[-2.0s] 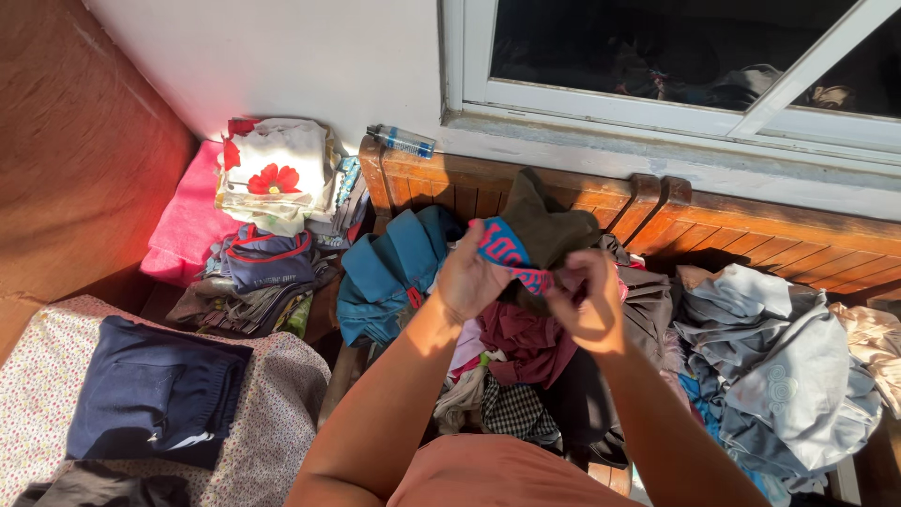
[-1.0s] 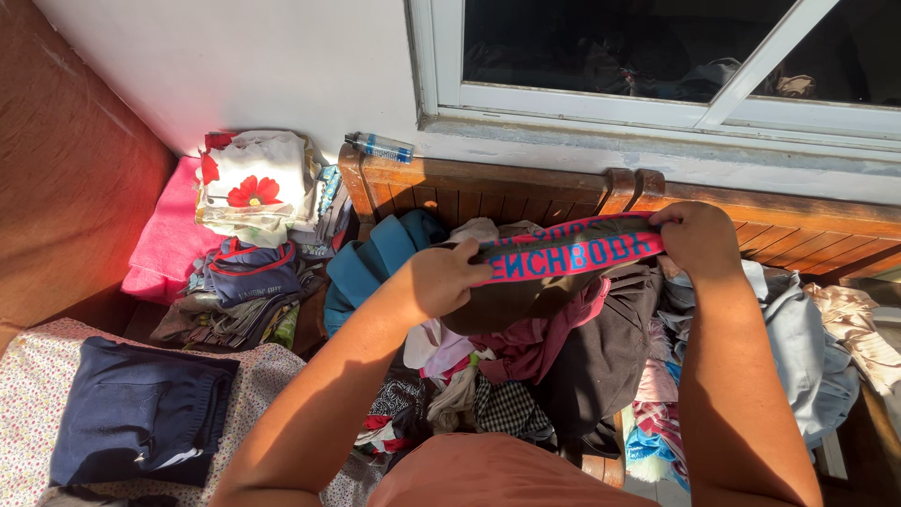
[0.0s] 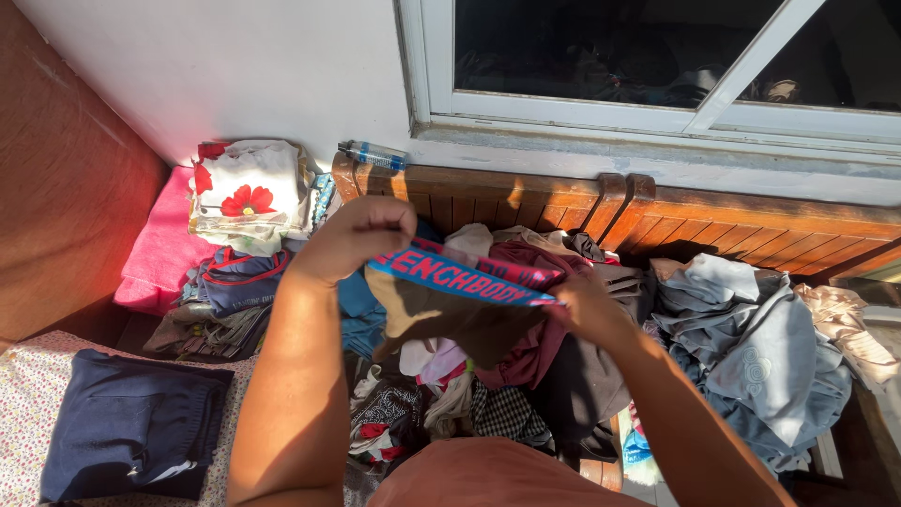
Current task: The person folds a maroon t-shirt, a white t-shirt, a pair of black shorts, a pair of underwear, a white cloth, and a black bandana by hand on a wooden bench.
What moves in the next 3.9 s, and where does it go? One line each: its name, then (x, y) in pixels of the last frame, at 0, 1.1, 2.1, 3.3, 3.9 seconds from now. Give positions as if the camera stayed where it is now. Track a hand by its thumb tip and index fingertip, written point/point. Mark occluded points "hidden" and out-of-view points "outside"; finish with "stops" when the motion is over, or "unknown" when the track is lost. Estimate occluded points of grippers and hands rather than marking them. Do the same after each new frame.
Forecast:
olive underwear with blue and pink waistband: (458, 303) (514, 258) (521, 284) (535, 233) (509, 294)
left hand: (416, 252)/(415, 250) (414, 219)/(398, 215) (518, 289)/(509, 248) (474, 275)/(490, 263) (472, 267)/(457, 251)
right hand: (545, 313)/(547, 306) (654, 251)/(659, 231) (539, 266)/(532, 250) (588, 292)/(579, 271) (543, 283)/(552, 262)

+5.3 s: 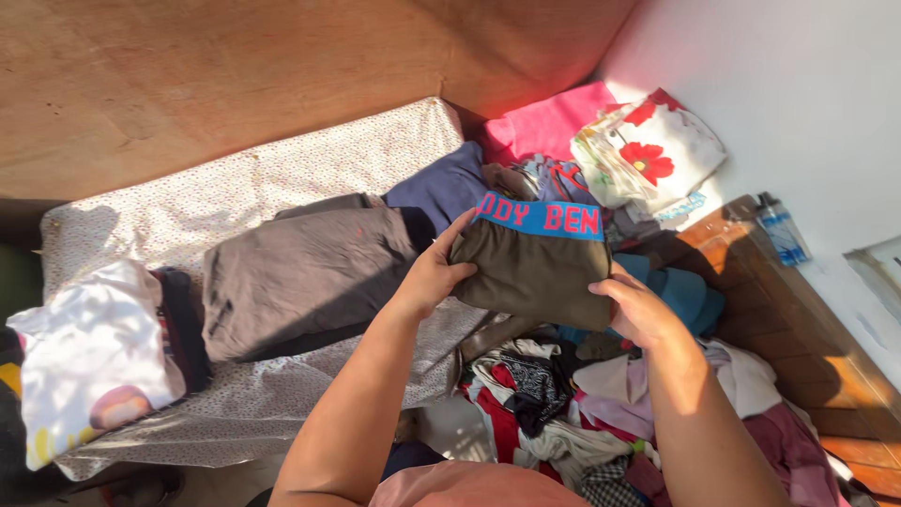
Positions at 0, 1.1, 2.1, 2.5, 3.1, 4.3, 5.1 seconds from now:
olive underwear with blue and pink waistband: (535, 261) (310, 149) (340, 163) (340, 163) hidden hidden hidden
white cloth: (746, 377) (746, 377) (746, 377) (706, 374) (808, 438) (674, 474) (752, 477)
left hand: (474, 273)/(476, 215) (300, 155)/(289, 139) (620, 335)/(621, 332) (677, 381)/(678, 375) (780, 408)/(790, 399) (698, 400)/(690, 397) (805, 364)/(825, 367)
right hand: (596, 286)/(585, 257) (402, 153)/(399, 143) (690, 403)/(712, 396) (704, 400)/(702, 388) outside outside outside

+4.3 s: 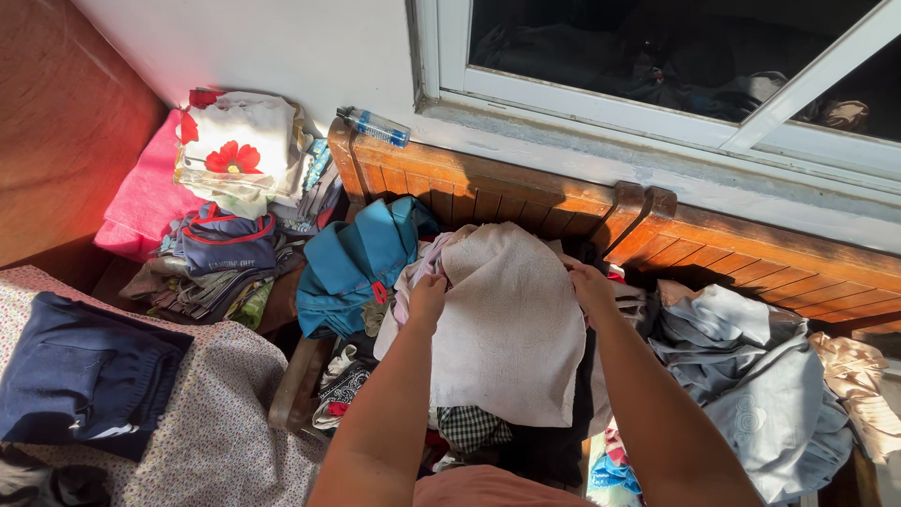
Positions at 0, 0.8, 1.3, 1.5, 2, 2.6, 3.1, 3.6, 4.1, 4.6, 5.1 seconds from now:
white cloth: (504, 321) (512, 287) (502, 265) (504, 272) (540, 254) (549, 196) (496, 336) (496, 329) (509, 332) (513, 327) (524, 269)
left hand: (447, 276)/(445, 277) (414, 218)/(425, 208) (381, 180)/(384, 158) (392, 166)/(394, 167) (413, 153)/(389, 168) (395, 117)/(399, 91) (383, 337)/(390, 329) (443, 280)/(442, 263) (495, 313)/(492, 296) (506, 263)/(516, 257) (480, 294)/(478, 281)
right hand: (571, 272)/(567, 270) (643, 269)/(582, 255) (660, 272)/(650, 252) (665, 248)/(660, 229) (730, 236)/(727, 219) (759, 199)/(763, 181) (630, 396)/(625, 389) (579, 315)/(591, 311) (530, 377)/(526, 379) (591, 310)/(574, 300) (563, 308)/(564, 310)

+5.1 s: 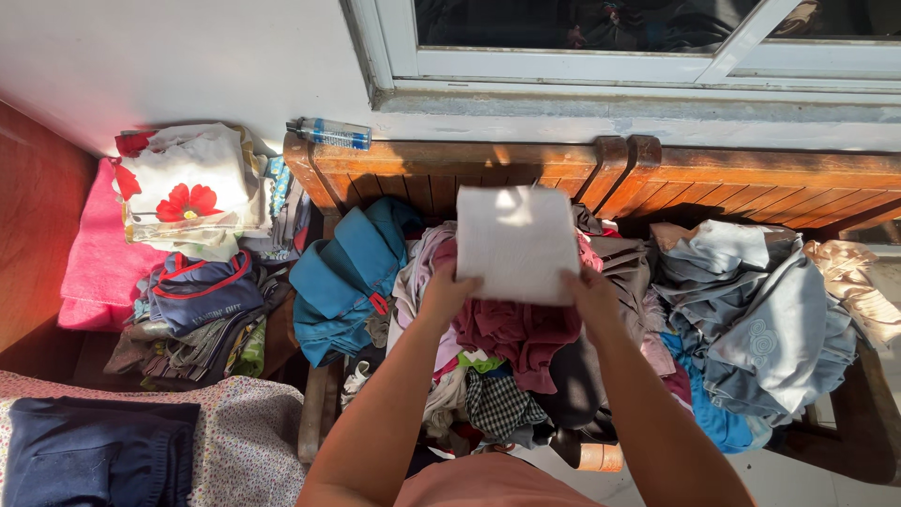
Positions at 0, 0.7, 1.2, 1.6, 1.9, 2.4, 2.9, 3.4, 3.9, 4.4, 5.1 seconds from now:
white cloth: (517, 244) (505, 285) (469, 300) (292, 369) outside outside outside outside hidden hidden hidden
left hand: (480, 282)/(474, 268) (473, 298)/(455, 288) (430, 319)/(436, 302) (249, 424)/(245, 385) outside outside outside outside (334, 417)/(330, 392) (372, 402)/(371, 390) (333, 461)/(333, 447)
right hand: (565, 274)/(565, 275) (550, 301)/(557, 302) (511, 286)/(499, 288) (342, 330)/(325, 328) outside outside outside outside (413, 369)/(412, 374) (427, 396)/(426, 393) (394, 437)/(401, 429)

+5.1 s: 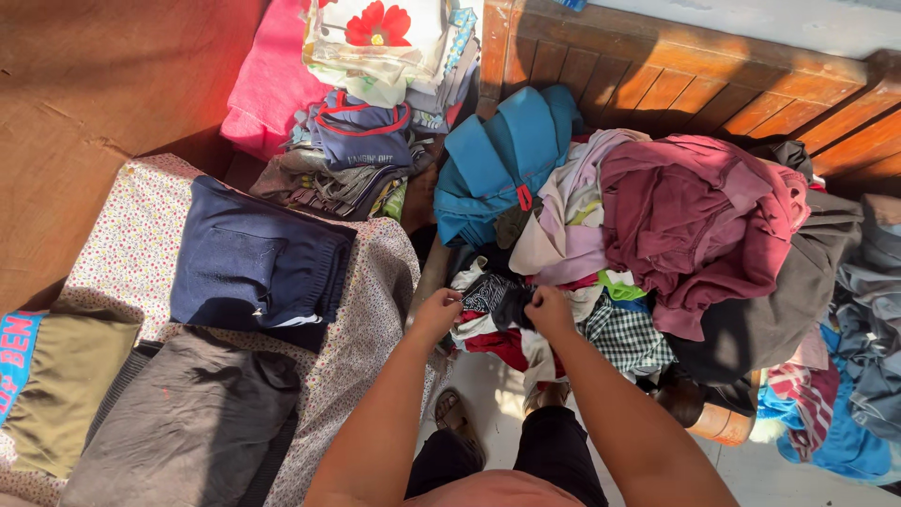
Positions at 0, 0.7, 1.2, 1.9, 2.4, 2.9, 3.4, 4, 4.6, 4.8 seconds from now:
black paisley bandana: (496, 299) (839, 104) (836, 163) (838, 141) (882, 122) (711, 230) (658, 289) (677, 269) (768, 184) (840, 163)
beige garment: (552, 331) (796, 284) (716, 326) stops
lilac and white garment: (567, 211) (637, 86) outside stops
left hand: (464, 307)/(463, 296) (728, 170)/(726, 124) (743, 91)/(740, 94) (703, 28)/(727, 19) (695, 35)/outside (552, 243)/(567, 239) (562, 246)/(536, 233) (531, 198)/(525, 213) (549, 75)/(555, 70) (553, 33)/(562, 40)
right hand: (526, 306)/(535, 302) outside outside outside outside (873, 320)/(867, 312) (764, 288)/(766, 282) (836, 277)/(822, 270) outside outside

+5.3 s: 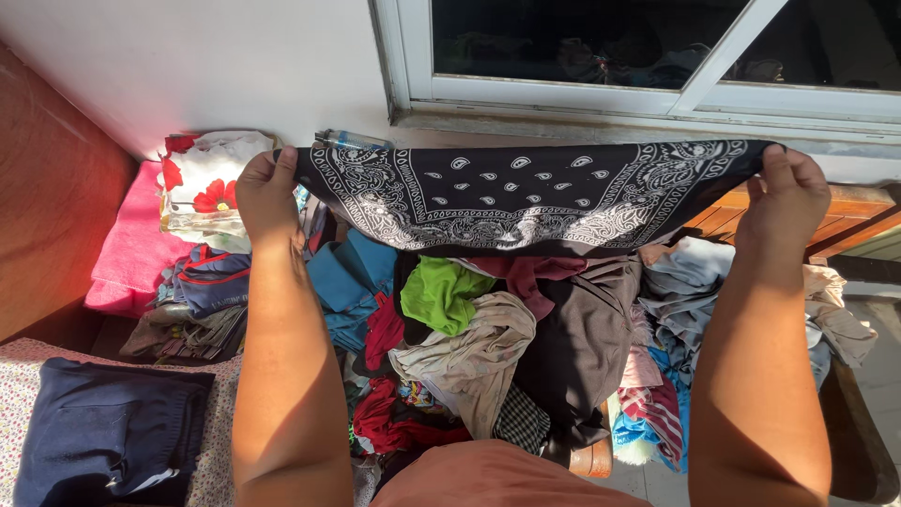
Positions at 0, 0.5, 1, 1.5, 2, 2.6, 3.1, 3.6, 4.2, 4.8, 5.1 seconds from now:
black paisley bandana: (521, 194) (493, 258) (515, 260) (515, 246) (528, 224) (595, 320) (575, 341) (567, 337) (589, 316) (458, 320) (328, 351)
left hand: (288, 151)/(295, 156) (341, 305)/(344, 302) (464, 225)/(466, 216) (520, 192)/(514, 179) (476, 174)/(462, 147) (512, 345)/(524, 330) (526, 297)/(528, 282) (540, 393)/(563, 388) (582, 319)/(567, 299) (430, 334)/(409, 294) (298, 389)/(247, 350)
right hand: (777, 155)/(775, 160) (689, 308)/(689, 308) (569, 223)/(575, 215) (532, 197)/(541, 174) (628, 243)/(631, 229) (683, 381)/(676, 374) (640, 340)/(640, 336) (613, 359)/(609, 365) (583, 349)/(577, 352) (503, 271)/(469, 280) (365, 323)/(344, 321)

